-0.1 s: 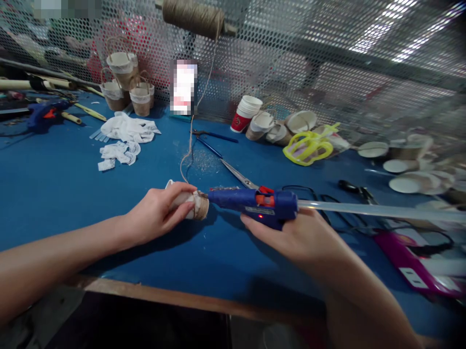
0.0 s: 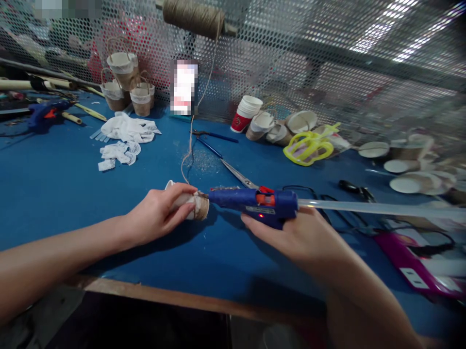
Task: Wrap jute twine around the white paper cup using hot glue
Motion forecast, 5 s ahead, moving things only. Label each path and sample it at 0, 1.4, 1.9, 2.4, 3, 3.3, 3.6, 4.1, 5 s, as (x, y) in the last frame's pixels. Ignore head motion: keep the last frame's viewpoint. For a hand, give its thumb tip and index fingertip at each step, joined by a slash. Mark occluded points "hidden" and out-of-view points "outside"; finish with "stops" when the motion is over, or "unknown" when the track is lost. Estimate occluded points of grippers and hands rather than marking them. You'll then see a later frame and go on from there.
white paper cup wrapped with twine: (189, 204) (188, 202) (193, 216) (191, 219) (192, 227) (192, 229) (193, 232) (194, 228) (181, 200)
blue hot glue gun: (261, 206) (280, 158) (276, 177) stops
jute twine strand: (191, 133) (191, 133) (191, 133) (205, 136) (207, 138) (206, 136) (206, 135) (202, 134) (202, 118)
left hand: (191, 204)/(196, 193) (189, 204)/(196, 192) (191, 225)/(206, 213) (194, 211)/(199, 198) (197, 217)/(200, 205) (193, 223)/(198, 212) (189, 228)/(200, 219) (194, 245)/(201, 241) (187, 183)/(186, 184)
right hand: (242, 212)/(245, 218) (265, 166)/(267, 176) (230, 165)/(232, 182) (219, 178)/(217, 186) (217, 180)/(216, 187) (214, 182)/(212, 190) (207, 187)/(207, 195) (197, 200)/(199, 207) (192, 206)/(198, 181)

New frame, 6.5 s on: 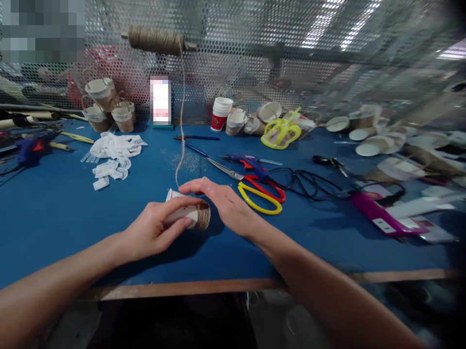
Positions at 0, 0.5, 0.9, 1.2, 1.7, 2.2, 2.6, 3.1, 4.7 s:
white paper cup wrapped with twine: (189, 212) (187, 215) (184, 209) (182, 207) (180, 200) stops
blue hot glue gun: (251, 164) (250, 161) (250, 160) (251, 143) (243, 183) (240, 193) (240, 194) (242, 203) hidden
left hand: (190, 219)/(204, 203) (187, 213)/(193, 207) (183, 209)/(189, 202) (183, 207)/(188, 199) (181, 200)/(183, 192) (181, 201)/(184, 192) (182, 199)/(184, 191) (181, 196)/(183, 190) (183, 202)/(185, 192)
right hand: (201, 179)/(181, 192) (227, 154)/(222, 157) (247, 167)/(251, 166) (240, 161)/(244, 162) (229, 198)/(235, 208) (229, 204)/(238, 216) (234, 204)/(234, 218) (251, 206)/(228, 218) unknown

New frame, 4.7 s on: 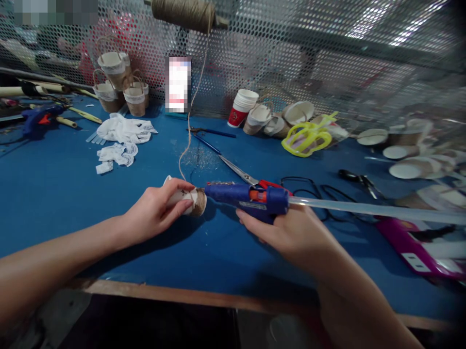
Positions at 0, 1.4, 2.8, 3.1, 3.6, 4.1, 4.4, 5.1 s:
white paper cup wrapped with twine: (186, 199) (186, 199) (186, 199) (187, 199) (187, 199) (187, 198) (188, 199) (192, 207)
blue hot glue gun: hidden hidden hidden (259, 203) (252, 195) (255, 174) (269, 151) (261, 167)
jute twine strand: (189, 118) (189, 118) (189, 118) (189, 118) (189, 118) (189, 118) (189, 118) (197, 108)
left hand: (188, 201)/(192, 190) (189, 199)/(192, 190) (189, 197)/(191, 188) (189, 198)/(192, 189) (189, 201)/(194, 190) (188, 200)/(193, 190) (187, 204)/(193, 191) (191, 214)/(200, 200)

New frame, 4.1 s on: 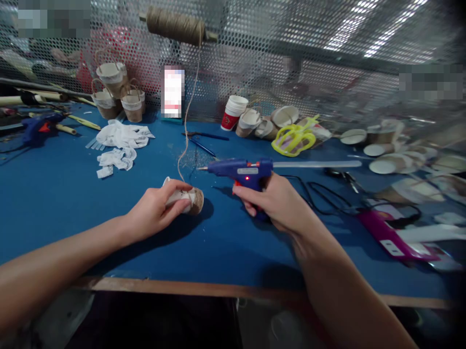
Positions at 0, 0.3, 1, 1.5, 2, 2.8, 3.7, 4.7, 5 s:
white paper cup wrapped with twine: (185, 198) (186, 199) (190, 206) (188, 210) (190, 213) (191, 215) (177, 193) (181, 183) (180, 187)
blue hot glue gun: (246, 173) (258, 152) (250, 166) stops
jute twine strand: (186, 121) (186, 121) (191, 115) (196, 123) (194, 123) (197, 122) (189, 115) stops
left hand: (186, 200)/(190, 190) (186, 203)/(191, 191) (190, 212)/(197, 199) (192, 206)/(194, 196) (190, 215)/(195, 206) (190, 221)/(195, 217) (182, 180)/(180, 176) (187, 186)/(189, 173) (185, 192)/(189, 178)
right hand: (231, 186)/(239, 189) (247, 158)/(251, 170) (190, 180)/(194, 182) (201, 174)/(206, 180) (196, 179)/(201, 186) (188, 192)/(194, 197) (187, 194)/(199, 198) stops

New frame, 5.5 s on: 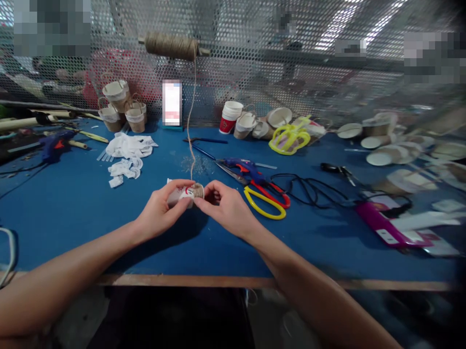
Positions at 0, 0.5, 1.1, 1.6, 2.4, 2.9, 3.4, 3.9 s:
white paper cup wrapped with twine: (186, 195) (189, 200) (188, 203) stops
blue hot glue gun: (248, 168) (249, 168) (247, 159) (247, 170) (245, 197) stops
left hand: (190, 198)/(194, 185) (189, 200)/(197, 188) (189, 199)/(198, 193) (188, 200)/(196, 197) (187, 202)/(193, 196) stops
right hand: (194, 200)/(205, 201) (259, 163)/(258, 170) (250, 165)/(253, 166) (235, 186)/(230, 190) (234, 207)/(234, 210) (235, 210)/(233, 213) (233, 208)/(233, 211) (234, 207)/(236, 210)

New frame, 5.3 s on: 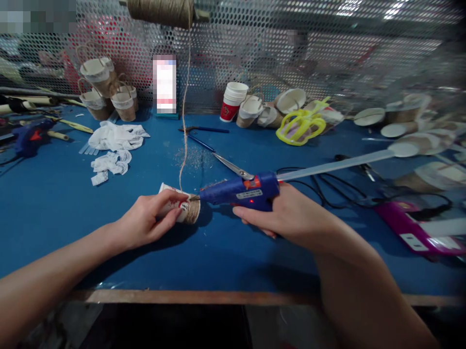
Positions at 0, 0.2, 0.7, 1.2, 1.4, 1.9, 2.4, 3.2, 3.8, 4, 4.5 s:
blue hot glue gun: (248, 191) (245, 189) (245, 189) (248, 195) (248, 199) (248, 201) (249, 200) (261, 148) (268, 164) stops
jute twine strand: (183, 111) (183, 111) (183, 111) (183, 111) (183, 111) (183, 111) (183, 111) (183, 111) (181, 105) (204, 107) (198, 110)
left hand: (177, 209)/(187, 200) (177, 211)/(187, 201) (177, 210)/(187, 200) (177, 208)/(188, 198) (177, 208)/(187, 198) (176, 208)/(186, 197) (176, 208)/(186, 197) (181, 212)/(192, 201) (181, 213)/(194, 201) (182, 206)/(187, 188) (181, 217)/(190, 198)
right hand: (231, 208)/(253, 223) (229, 207)/(256, 222) (230, 207)/(256, 220) (231, 212)/(254, 221) (234, 219)/(263, 231) (242, 212)/(235, 219) (235, 215)/(245, 219) (256, 151)/(258, 163) (177, 183)/(183, 184) (196, 175)/(201, 178) (196, 179)/(200, 184)

